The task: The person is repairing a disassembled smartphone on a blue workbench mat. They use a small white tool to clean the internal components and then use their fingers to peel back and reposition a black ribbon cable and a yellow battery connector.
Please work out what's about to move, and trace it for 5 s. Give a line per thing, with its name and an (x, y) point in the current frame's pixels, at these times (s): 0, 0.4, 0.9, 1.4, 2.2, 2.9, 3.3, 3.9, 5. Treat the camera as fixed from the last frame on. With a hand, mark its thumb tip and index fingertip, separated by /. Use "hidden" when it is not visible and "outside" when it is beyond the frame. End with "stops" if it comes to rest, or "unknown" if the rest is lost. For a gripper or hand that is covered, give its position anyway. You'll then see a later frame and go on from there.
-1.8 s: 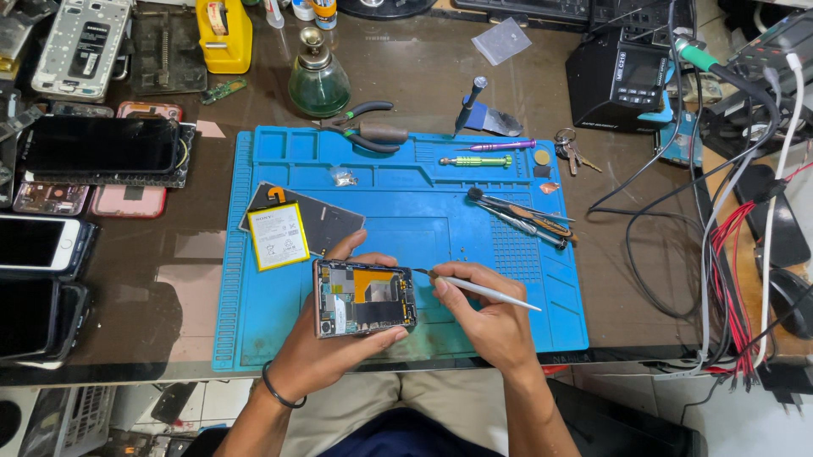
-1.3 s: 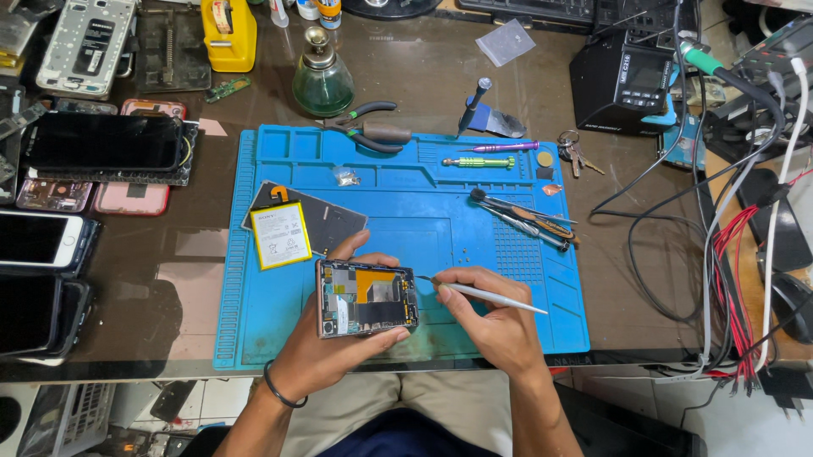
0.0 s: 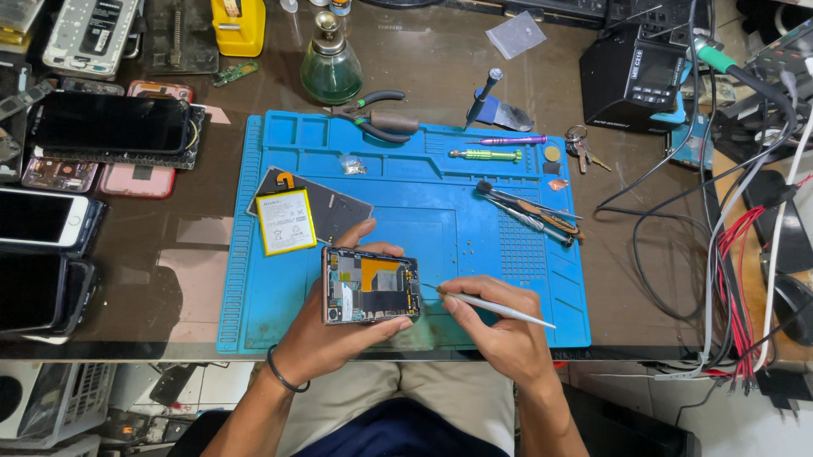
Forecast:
white-handled scalpel tool: (493, 307) (500, 312) (485, 290) (493, 337) (486, 305) (493, 334) (490, 330) (496, 341) (527, 283)
left hand: (409, 327)/(395, 259) (409, 328)/(391, 255) (410, 329)/(394, 259) (411, 327)/(382, 238) (412, 330)/(385, 242) (413, 330)/(384, 239) (413, 332)/(383, 241) (413, 330)/(383, 240) (406, 327)/(357, 224)
right hand: (447, 307)/(441, 299) (452, 310)/(448, 304) (443, 288)/(439, 279) (445, 327)/(440, 316) (445, 295)/(439, 285) (446, 325)/(440, 314) (446, 323)/(439, 312) (448, 332)/(443, 321) (486, 283)/(484, 273)

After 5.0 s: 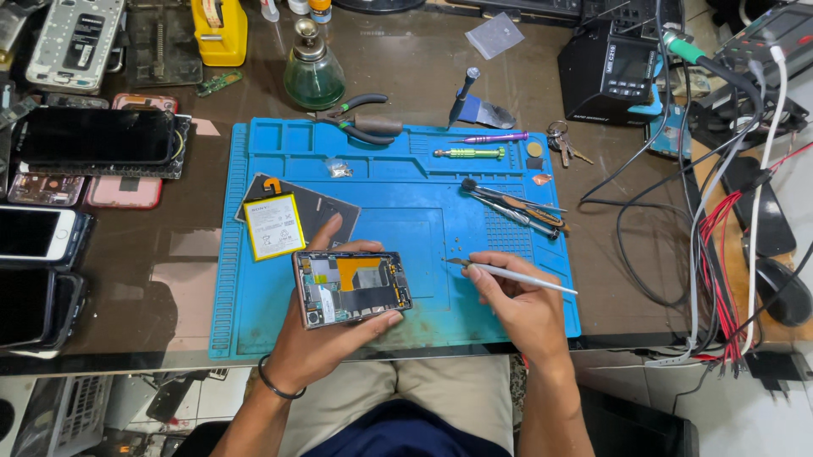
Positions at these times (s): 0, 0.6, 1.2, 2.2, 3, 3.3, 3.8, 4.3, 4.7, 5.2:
opened smartphone with exposed internals: (352, 288) (352, 287) (351, 285) (347, 283) (375, 298) (365, 300) (378, 296) (382, 267) (396, 270) (427, 266)
white-handled scalpel tool: (514, 275) (522, 268) (514, 263) (545, 266) (485, 293) (500, 294) (470, 290) (439, 319) (462, 306) (497, 277)
left hand: (396, 323)/(343, 224) (395, 321)/(337, 221) (396, 320)/(329, 216) (392, 322)/(316, 214) (419, 349)/(360, 224) (339, 325)/(381, 248) (339, 298)/(411, 287) (354, 287)/(410, 258) (329, 282)/(407, 258) (419, 216)/(460, 267)
right hand: (474, 278)/(472, 268) (481, 272)/(476, 265) (478, 268)/(474, 263) (503, 266)/(499, 258) (450, 279)/(440, 290) (477, 280)/(480, 250) (444, 283)/(434, 253) (378, 357)/(424, 268) (417, 327)/(432, 268) (467, 305)/(444, 255)

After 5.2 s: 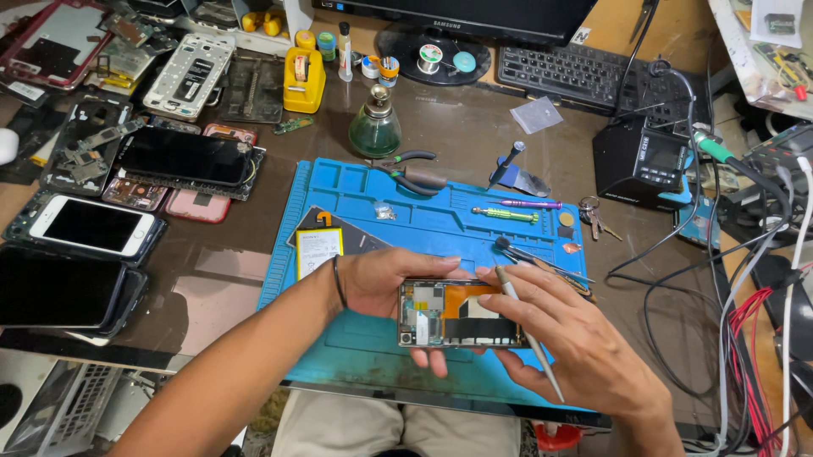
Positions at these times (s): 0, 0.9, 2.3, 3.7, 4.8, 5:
opened smartphone with exposed internals: (462, 314) (444, 246) (418, 223) (436, 241) stops
white-handled scalpel tool: (530, 334) (508, 293) (549, 342) (496, 291) (510, 300) (512, 305)
left hand: (461, 266)/(492, 320) (425, 221)/(479, 236) (380, 195)/(446, 196) (401, 208)/(464, 221) (405, 209)/(465, 228) (402, 207)/(465, 234)
right hand: (497, 358)/(482, 306) (512, 320)/(511, 323) (510, 337)/(482, 330) (446, 288)/(434, 276) (442, 287)/(426, 280) (438, 290)/(424, 285)

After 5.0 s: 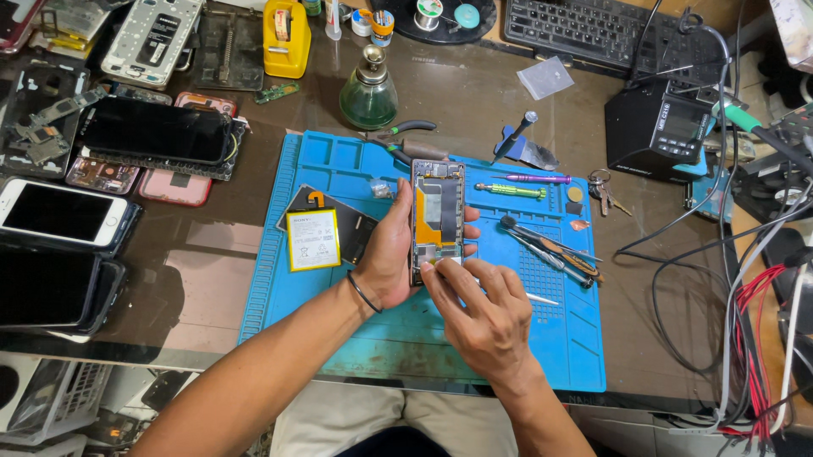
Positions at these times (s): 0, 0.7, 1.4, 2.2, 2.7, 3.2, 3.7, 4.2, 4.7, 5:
opened smartphone with exposed internals: (437, 222) (444, 227) (448, 229) (449, 232) (450, 234) stops
left hand: (401, 186)/(470, 214) (413, 189)/(480, 223) (418, 194)/(481, 216) (423, 200)/(482, 219) (426, 203)/(484, 222) (429, 202)/(485, 227) (428, 198)/(484, 234) stops
right hand: (442, 279)/(428, 274) (445, 298)/(432, 291) (463, 277)/(438, 271) (458, 280)/(436, 279) (458, 284)/(434, 283) (455, 285)/(433, 284) (456, 287)/(434, 279) (447, 291)/(430, 284) (444, 294)/(429, 288) (445, 300)/(426, 293)

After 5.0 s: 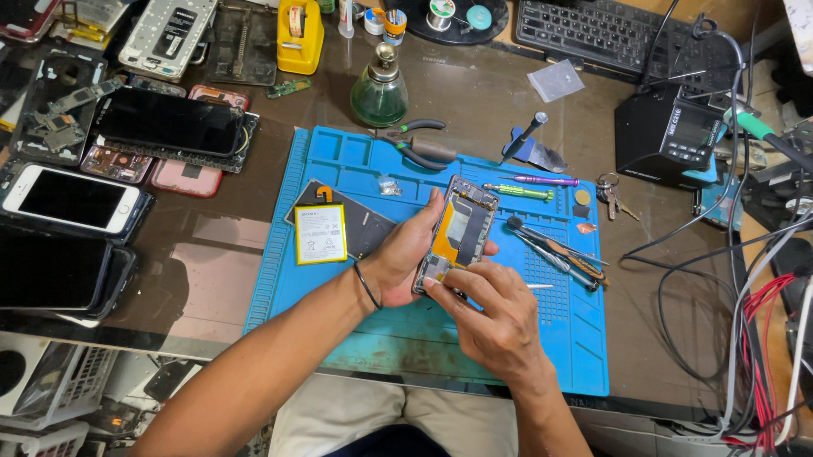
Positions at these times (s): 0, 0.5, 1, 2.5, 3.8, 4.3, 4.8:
opened smartphone with exposed internals: (456, 237) (456, 238) (456, 238) (459, 243) (437, 212) (435, 201) (439, 201)
white-handled scalpel tool: (523, 286) (523, 288) (524, 288) (520, 285) (571, 228) (534, 202) (557, 202)
metal tweezers: (563, 245) (563, 245) (563, 245) (563, 245) (563, 245) (554, 241) (547, 238)
left hand: (438, 197)/(491, 235) (437, 197)/(491, 236) (438, 197)/(491, 236) (445, 203)/(495, 242) (413, 179)/(469, 192) (409, 172)/(461, 175) (417, 181)/(465, 177)
right hand: (450, 297)/(431, 290) (445, 295)/(432, 286) (454, 291)/(434, 283) (455, 300)/(430, 294) (585, 246)/(574, 218) (542, 208)/(535, 205) (553, 269)/(556, 261)

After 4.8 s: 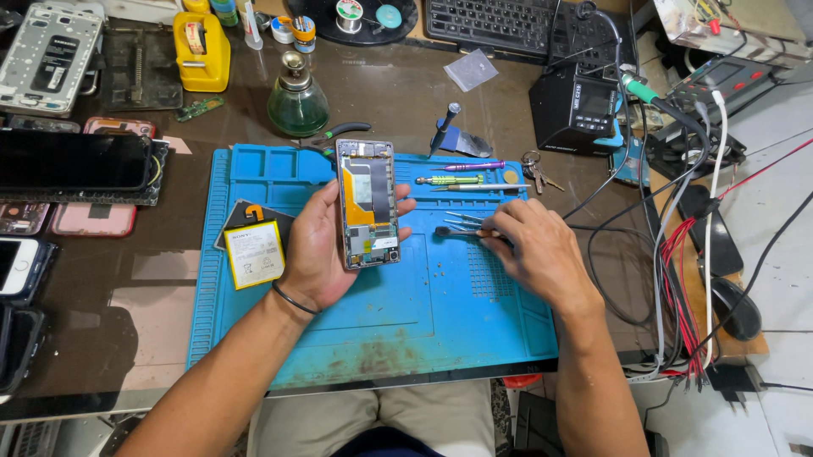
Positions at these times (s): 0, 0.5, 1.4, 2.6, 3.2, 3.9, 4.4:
opened smartphone with exposed internals: (367, 203) (378, 210) (386, 216) stops
metal tweezers: (478, 222) (470, 216) (414, 266) (406, 271) (400, 260) (399, 277) (399, 267)
left hand: (341, 186)/(389, 175) (356, 189)/(406, 189) (363, 196)/(416, 202) (366, 197)/(419, 200) (365, 194)/(415, 197) stops
right hand: (490, 250)/(492, 242) (493, 231)/(491, 228) (422, 270)/(393, 264) (415, 277)/(386, 273) (420, 267)/(390, 258) (412, 283)/(379, 278) (412, 270)/(384, 268)

